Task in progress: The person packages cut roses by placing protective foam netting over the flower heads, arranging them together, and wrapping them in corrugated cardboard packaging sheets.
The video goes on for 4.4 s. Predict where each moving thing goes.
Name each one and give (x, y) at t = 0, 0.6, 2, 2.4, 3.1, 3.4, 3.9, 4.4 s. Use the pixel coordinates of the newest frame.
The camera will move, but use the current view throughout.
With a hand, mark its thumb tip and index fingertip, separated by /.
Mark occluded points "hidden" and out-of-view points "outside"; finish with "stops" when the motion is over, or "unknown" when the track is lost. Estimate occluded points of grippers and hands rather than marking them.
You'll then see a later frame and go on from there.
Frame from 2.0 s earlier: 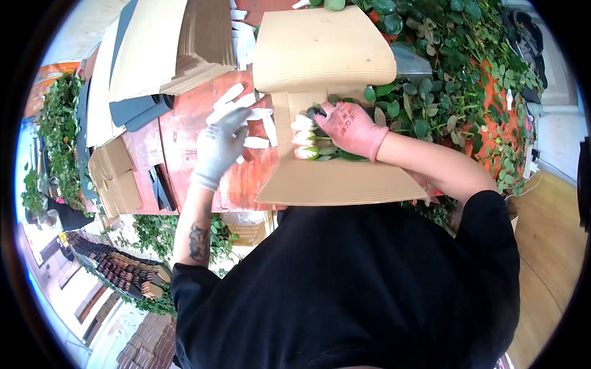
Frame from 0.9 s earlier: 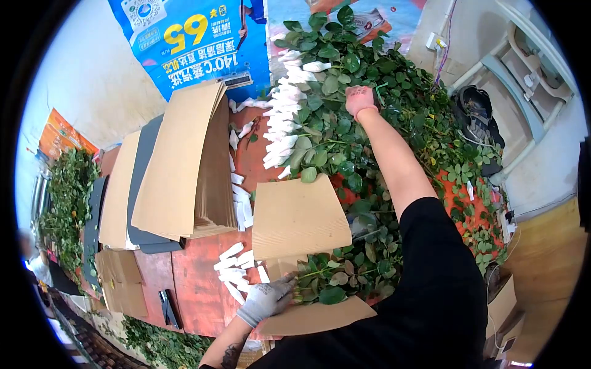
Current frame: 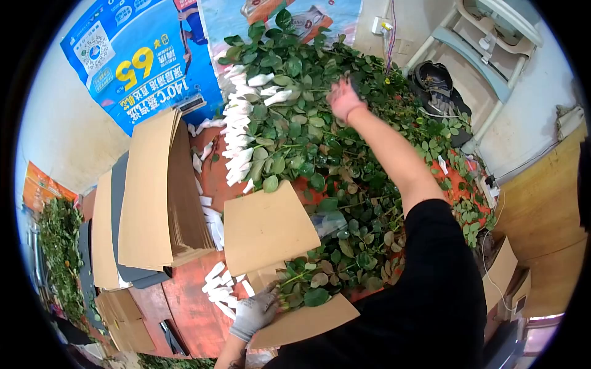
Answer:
pink rose: (279, 97) (279, 100) (276, 276) (270, 277) (273, 274) (272, 276) (269, 279) hidden
white foam net sleeve: (277, 97) (278, 101) (273, 278) (267, 278) (251, 278) (236, 284) (236, 284) hidden
left hand: (277, 305)/(276, 290) (277, 307)/(276, 290) (278, 306)/(277, 292) (274, 305)/(275, 292) (238, 286)/(238, 281) (257, 306)/(264, 291) (270, 311)/(277, 298) (277, 305)/(273, 287)
right hand: (336, 103)/(335, 96) (292, 94)/(290, 89) (302, 272)/(297, 267) (295, 270)/(279, 266) (296, 271)/(283, 264) (294, 273)/(281, 266) (290, 273)/(285, 270) (303, 218)/(287, 208)

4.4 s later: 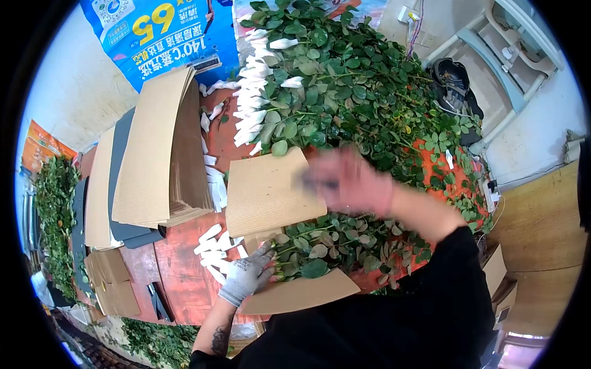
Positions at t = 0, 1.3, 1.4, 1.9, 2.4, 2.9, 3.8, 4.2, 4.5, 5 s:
rose with white foam net: (292, 83) (324, 12) (326, 28) (326, 28) (326, 28) (326, 28) hidden hidden hidden hidden
pink rose: hidden hidden hidden hidden hidden hidden (334, 131) (435, 120) (266, 249) (267, 234)
white foam net sleeve: hidden hidden hidden hidden hidden hidden (331, 131) (426, 120) (263, 251) (264, 235)
right hand: (316, 179)/(300, 167) (347, 34)/(342, 24) (315, 72)/(314, 69) (305, 89)/(303, 86) (373, 2)/outside (341, 113)/(336, 97) (360, 140)/(356, 129) (468, 145)/(462, 113) (300, 248)/(287, 237) (290, 227)/(284, 220)

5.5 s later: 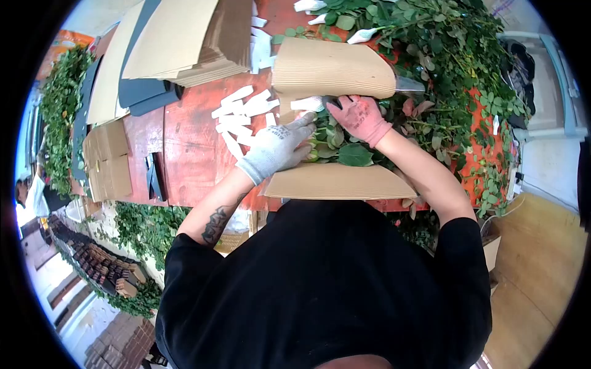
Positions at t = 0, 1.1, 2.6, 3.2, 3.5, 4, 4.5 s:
left hand: (308, 148)/(310, 127) (284, 107)/(287, 101) (306, 142)/(310, 125) (304, 129)/(307, 120) (304, 120)/(306, 113) (295, 116)/(289, 115) (264, 104)/(262, 102)
right hand: (335, 110)/(325, 101) (337, 112)/(328, 101) (330, 113)/(325, 103) (336, 118)/(329, 102) (349, 133)/(338, 108) (323, 114)/(325, 106) (379, 54)/(383, 36)

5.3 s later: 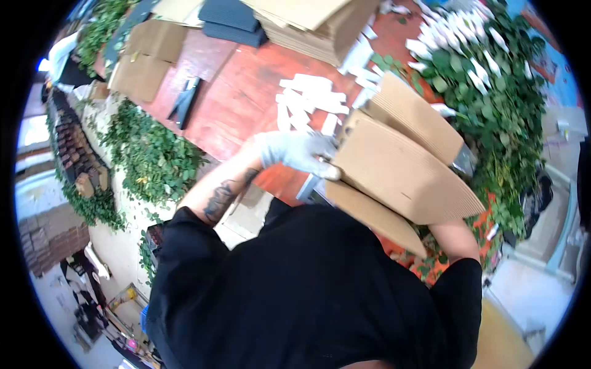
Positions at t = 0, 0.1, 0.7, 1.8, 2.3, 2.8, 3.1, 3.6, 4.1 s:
large corrugated cardboard wrapping sheet: (392, 166) (387, 163) (386, 151) (394, 153) (392, 158) (389, 159) (380, 169) (402, 160) (400, 158)
stack of small cardboard pieces: (155, 42) (155, 42) (153, 42) (237, 64) (237, 70) stops
small cardboard divider piece: hidden hidden hidden hidden (220, 43) (399, 170) (393, 171) (370, 153) (368, 151)
left hand: (333, 178)/(338, 167) (320, 178)/(330, 167) (164, 43)/(144, 42) (236, 74)/(207, 57) (240, 83)/(234, 54) (352, 190)/(369, 185) (346, 206)/(357, 192) (354, 200)/(358, 185) (355, 204)/(359, 187)
right hand: (368, 184)/(368, 156) (350, 174)/(347, 147) (349, 177)/(339, 150) (350, 177)/(345, 152) (349, 178)/(352, 146) (416, 177)/(413, 149) (408, 163)/(399, 161) (390, 162)/(390, 163) (385, 163)/(384, 168)

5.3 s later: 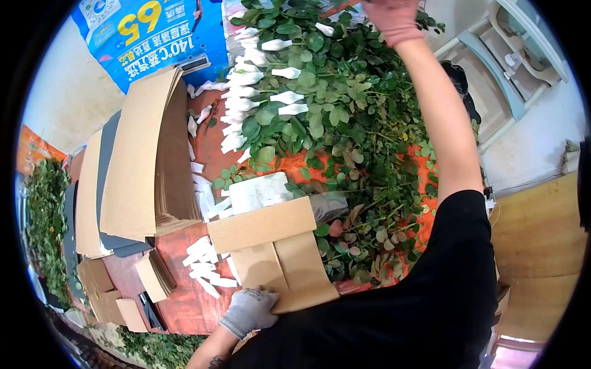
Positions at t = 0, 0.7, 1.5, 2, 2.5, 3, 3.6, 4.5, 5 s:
large corrugated cardboard wrapping sheet: (282, 254) (281, 257) (283, 256) (271, 248) stops
small cardboard divider piece: (259, 268) (264, 268) (258, 275) (242, 271) stops
pink rose: hidden (338, 75) (450, 176) (263, 282) (261, 288) (270, 292) (266, 293) (275, 291) (269, 290)
pink rose: hidden (326, 57) (442, 125) (252, 269) (256, 276) stops
pink rose: hidden (332, 44) (408, 107) (249, 261) (246, 275) (246, 275) (269, 263) (256, 275) (244, 284)
white foam net sleeve: hidden (334, 76) (451, 164) (262, 279) (259, 288) (268, 293) (268, 293) (274, 292) (268, 291)
white foam net sleeve: hidden (322, 57) (438, 124) (248, 269) (253, 276) stops
white foam net sleeve: hidden (328, 43) (404, 106) (247, 260) (244, 274) (244, 274) (265, 262) (254, 275) (242, 284)
left hand: (275, 314)/(273, 301) (280, 312)/(276, 302) (277, 309)/(273, 304) (277, 315)/(271, 306) (251, 292)/(249, 283) (260, 298)/(259, 291) (261, 300)/(261, 292) (264, 296)/(262, 290) (259, 293)/(258, 290)
right hand: outside (357, 72)/(357, 54) (476, 159)/(480, 123) (298, 278)/(282, 251) (288, 286)/(278, 275) (283, 288)/(269, 277) (283, 287)/(276, 283) (292, 277)/(281, 256) (286, 289)/(275, 275)

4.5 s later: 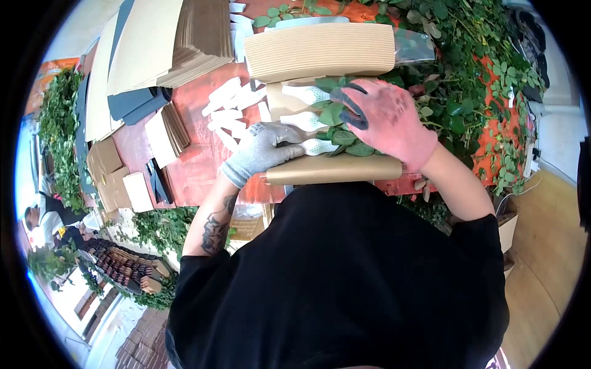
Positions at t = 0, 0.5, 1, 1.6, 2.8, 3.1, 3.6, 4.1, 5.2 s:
pink rose: (317, 147) (310, 142) (304, 144) (302, 144) (303, 149) (303, 149) (311, 150) (307, 146) hidden
pink rose: (307, 121) (307, 121) (307, 121) (307, 121) (306, 130) (310, 131) (309, 134) (306, 131) hidden
pink rose: (310, 94) (289, 104) (289, 104) (289, 104) (289, 104) (289, 104) (294, 122) (295, 116) hidden
white foam net sleeve: (315, 147) (308, 143) (301, 144) hidden hidden hidden hidden hidden hidden
white foam net sleeve: (303, 121) (303, 121) (303, 121) (303, 121) (292, 133) hidden hidden hidden hidden
white foam net sleeve: (307, 93) (285, 104) (285, 104) (285, 104) (285, 104) (285, 104) (288, 122) (272, 115) hidden
left hand: (301, 150)/(300, 142) (296, 145)/(294, 142) (284, 145)/(280, 145) (275, 164)/(276, 137) (265, 139)/(264, 133) (285, 156)/(290, 134) (300, 160)/(304, 140) (253, 119)/(250, 111) (306, 151)/(304, 123)
right hand: (348, 125)/(340, 93) (335, 142)/(324, 121) (334, 140)/(320, 128) (333, 143)/(324, 134) (340, 134)/(325, 117) (339, 139)/(325, 123) (337, 117)/(322, 100) (340, 118)/(326, 103) outside

